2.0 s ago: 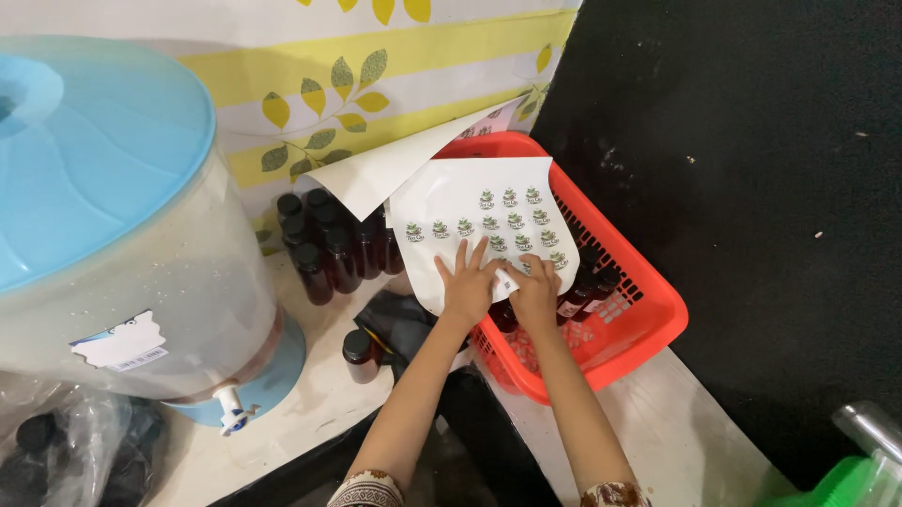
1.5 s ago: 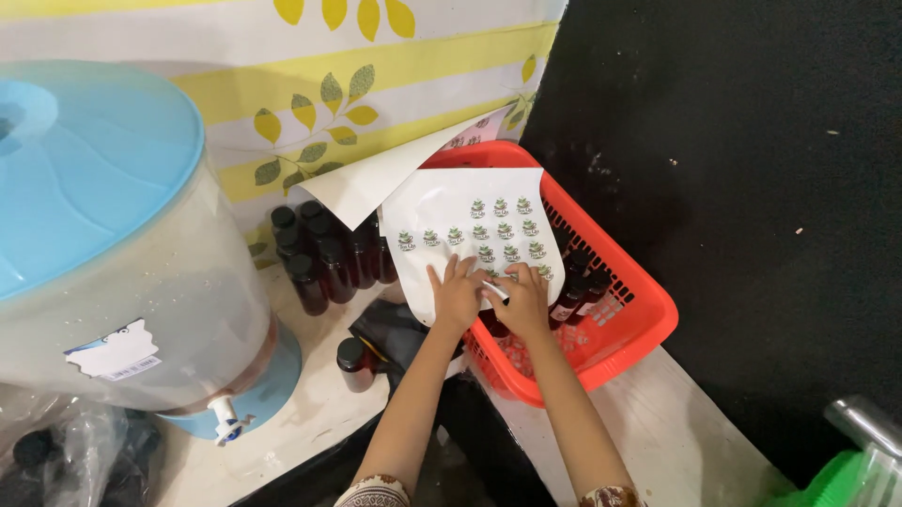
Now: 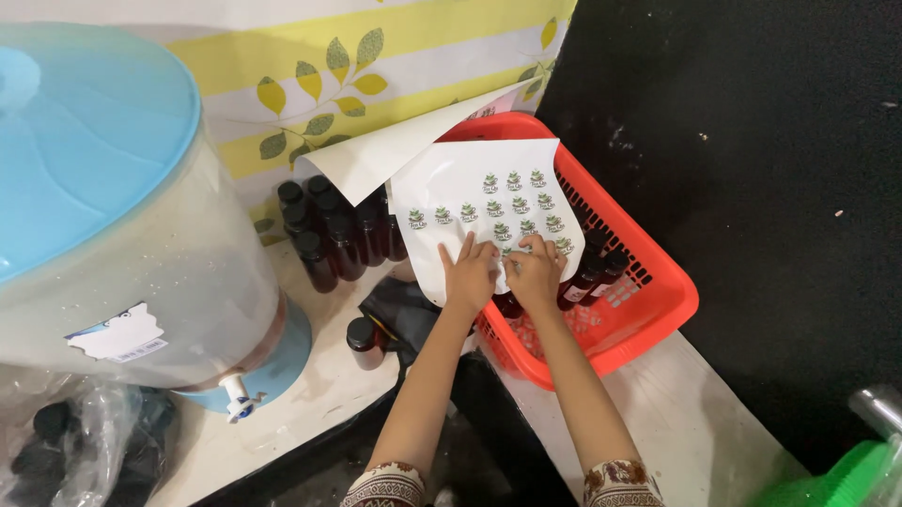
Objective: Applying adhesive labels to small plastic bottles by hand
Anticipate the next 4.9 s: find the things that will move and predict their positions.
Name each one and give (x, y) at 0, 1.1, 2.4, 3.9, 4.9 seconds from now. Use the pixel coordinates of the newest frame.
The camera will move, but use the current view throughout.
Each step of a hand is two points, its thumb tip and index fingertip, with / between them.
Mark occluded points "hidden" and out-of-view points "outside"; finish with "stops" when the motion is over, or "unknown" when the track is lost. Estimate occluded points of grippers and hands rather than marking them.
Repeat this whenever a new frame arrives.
white sticker with green logo: (510, 255) (516, 251) (527, 240) (498, 247) (494, 249)
left hand: (498, 273)/(497, 261) (496, 271)/(498, 247) (497, 273)/(498, 254) (483, 242)/(482, 243) (476, 247)/(477, 240)
right hand: (506, 262)/(508, 263) (531, 244)/(534, 245) (547, 242)/(549, 243) (489, 260)/(498, 251) (508, 248)/(514, 247)

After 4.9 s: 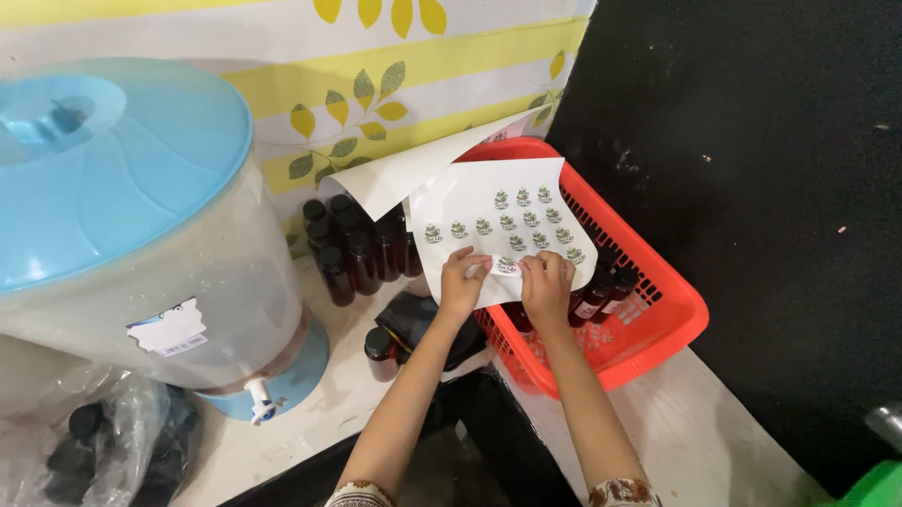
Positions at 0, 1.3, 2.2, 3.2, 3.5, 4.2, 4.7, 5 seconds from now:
small bottle of red drink with black cap: (382, 353) (379, 348) (424, 289) (449, 274) (445, 273) (446, 281) stops
white sheet of printed labels: (498, 228) (493, 201) stops
white sticker with green logo: (506, 265) (523, 214) (501, 258) (499, 254) (492, 259) (456, 285) (452, 289) (452, 293)
left hand: (489, 262)/(490, 256) (402, 367)/(381, 330) (414, 270)/(421, 260) (440, 258)/(443, 247) (445, 264)/(445, 247) (425, 255)/(436, 253) (440, 267)/(434, 255) (451, 281)/(432, 257)
right hand: (520, 263)/(525, 263) (505, 270)/(536, 220) (518, 249)/(511, 261) (516, 258)/(507, 262) (508, 260)/(505, 268) (474, 275)/(475, 277) (469, 279)/(471, 282) (468, 283)/(472, 287)

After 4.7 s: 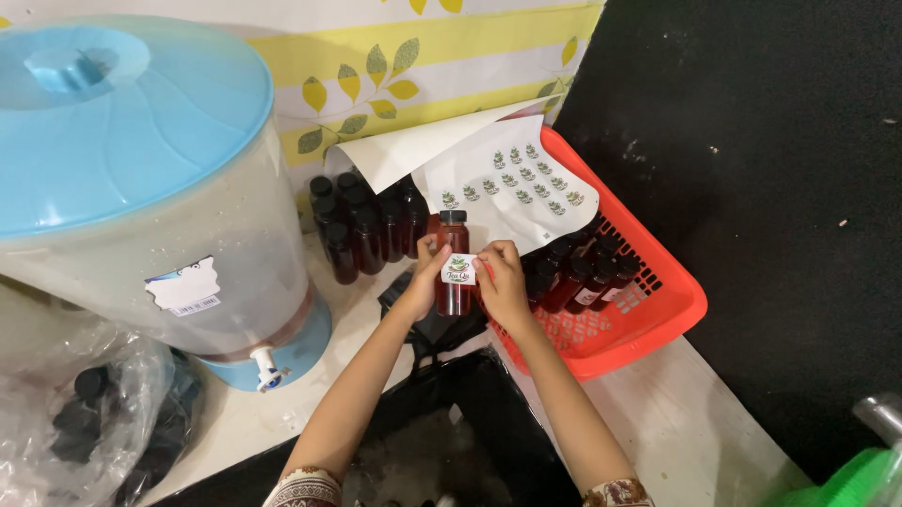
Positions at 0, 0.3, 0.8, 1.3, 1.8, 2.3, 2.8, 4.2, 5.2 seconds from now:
small bottle of red drink with black cap: (452, 263) (453, 267) (457, 275) (458, 277) (461, 275) (469, 270) (474, 271) (475, 263) (474, 281)
white sticker with green logo: (459, 269) (459, 273) (462, 281) (463, 283) (463, 287) (469, 285) (476, 289) (477, 266) (472, 296)
left hand: (449, 246)/(442, 235) (458, 261)/(440, 237) (442, 252)/(442, 246) (462, 279)/(445, 250) (465, 282)/(445, 250) (478, 278)/(466, 246) (479, 287)/(462, 252) (477, 273)/(466, 244) (470, 291)/(460, 260)
right hand: (476, 260)/(478, 263) (476, 264)/(479, 268) (478, 270)/(476, 275) (471, 277)/(479, 280) (472, 279)/(479, 268) (477, 275)/(483, 257) (482, 278)/(491, 261) (480, 282)/(478, 272) (477, 285)/(474, 267)

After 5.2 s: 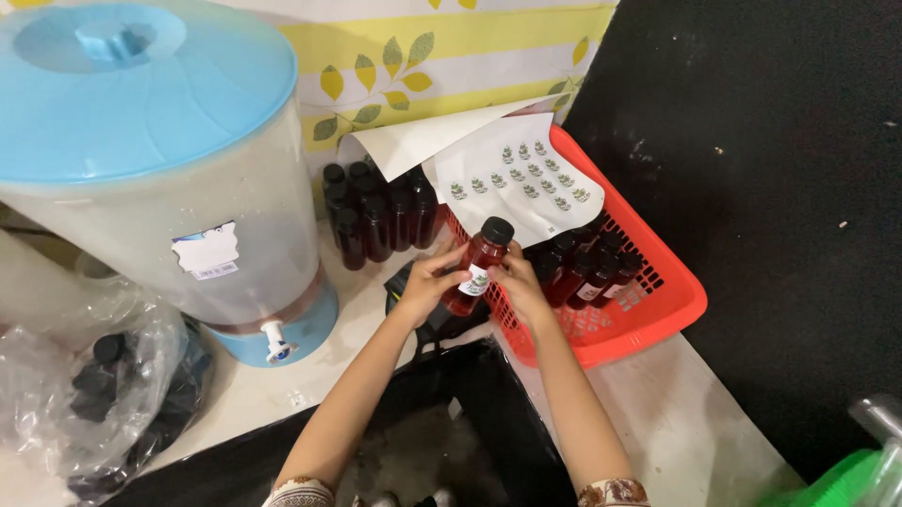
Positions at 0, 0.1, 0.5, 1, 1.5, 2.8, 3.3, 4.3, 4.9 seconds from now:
small bottle of red drink with black cap: (478, 266) (477, 269) (466, 269) (467, 258) (468, 254) (472, 258) (462, 271) (388, 286) (388, 295)
white sticker with green logo: (475, 280) (475, 284) (462, 287) (467, 266) (470, 259) (474, 263) (462, 278) (393, 298) (392, 308)
dark gray and yellow cloth: (445, 310) (445, 310) (445, 310) (445, 310) (445, 310) (445, 310) (445, 310) (437, 291) (447, 282)
left hand: (474, 275)/(465, 245) (476, 278)/(467, 247) (468, 268)/(460, 241) (467, 279)/(465, 259) (465, 264)/(467, 248) (473, 279)/(473, 256) (470, 295)/(461, 269) (405, 301)/(381, 276) (403, 315)/(383, 287)
right hand: (481, 270)/(478, 253) (481, 273)/(480, 257) (462, 286)/(470, 260) (464, 280)/(470, 252) (472, 270)/(472, 253) (487, 257)/(474, 245) (470, 268)/(465, 263) (442, 313)/(445, 304) (474, 268)/(480, 261)

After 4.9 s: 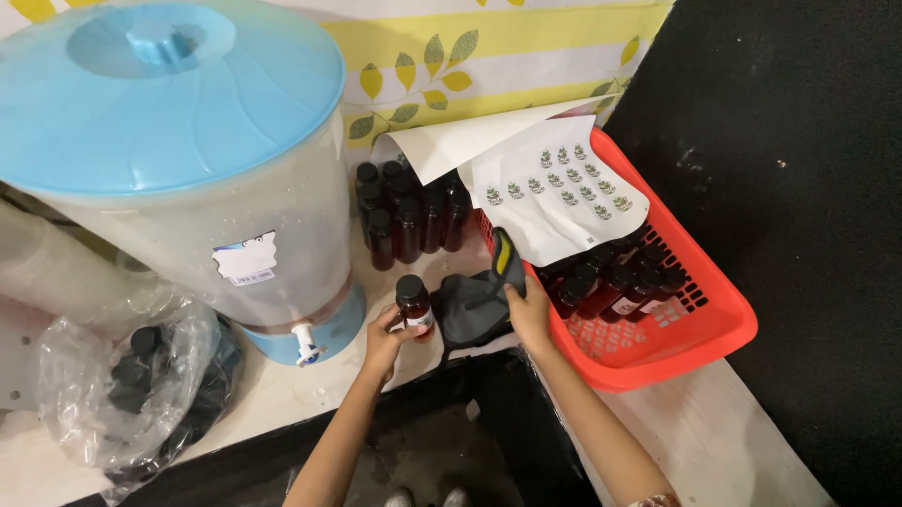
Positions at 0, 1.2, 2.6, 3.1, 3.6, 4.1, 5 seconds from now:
small bottle of red drink with black cap: (416, 307) (425, 307) (513, 281) (501, 272) (485, 280) (494, 284) (511, 280)
white sticker with green logo: (420, 321) (429, 320) (507, 298) (497, 286) (478, 298) (487, 302) hidden
dark gray and yellow cloth: (478, 297) (473, 307) (514, 329) (503, 318) (500, 331) (497, 330) (508, 327)
left hand: (431, 329)/(411, 298) (437, 329)/(426, 301) (510, 303)/(507, 267) (495, 280)/(493, 255) (497, 306)/(493, 271) (493, 289)/(490, 263) (485, 274)/(505, 264)
right hand: (507, 285)/(512, 276) (499, 309)/(484, 277) (508, 320)/(537, 287) (506, 307)/(517, 288) (490, 319)/(510, 294) (498, 325)/(515, 291) (498, 308)/(508, 284)

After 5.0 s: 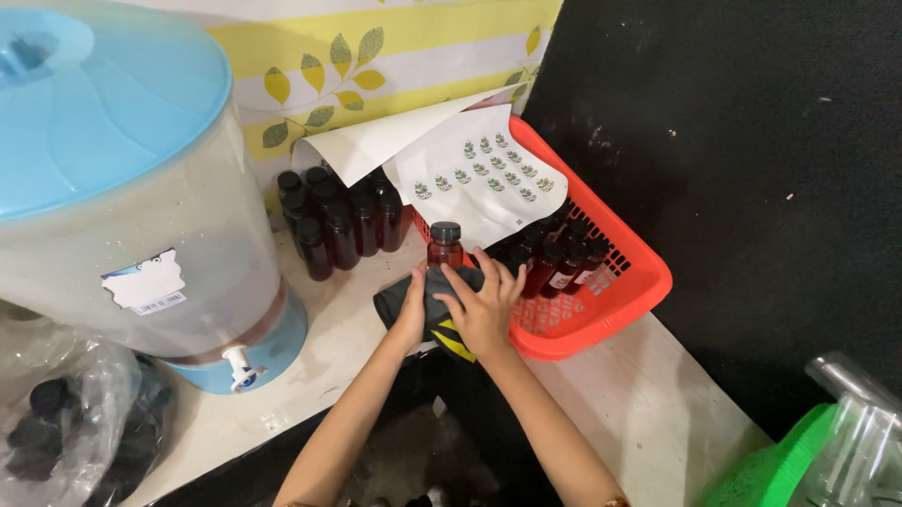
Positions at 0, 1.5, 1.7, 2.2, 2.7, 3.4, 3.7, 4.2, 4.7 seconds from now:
small bottle of red drink with black cap: (444, 262) (419, 280) (411, 271) (437, 282) (431, 262) (420, 278) (425, 266) (446, 283) (436, 278)
dark gray and yellow cloth: (447, 307) (442, 292) (436, 303) (457, 287) (438, 323) (444, 313) (447, 333) (447, 344) (445, 346)
left hand: (416, 259)/(438, 248) (436, 267)/(434, 264) (423, 255)/(421, 252) (432, 269)/(442, 255) (429, 266)/(429, 245) (426, 277)/(429, 260) (433, 270)/(416, 240) (468, 306)/(434, 262) (458, 299)/(424, 268)
right hand: (437, 291)/(442, 267) (446, 264)/(447, 249) (441, 284)/(444, 265) (461, 270)/(454, 251) (446, 310)/(457, 291) (450, 284)/(451, 274) (469, 285)/(455, 281) (466, 289)/(455, 283) (468, 297)/(462, 293)

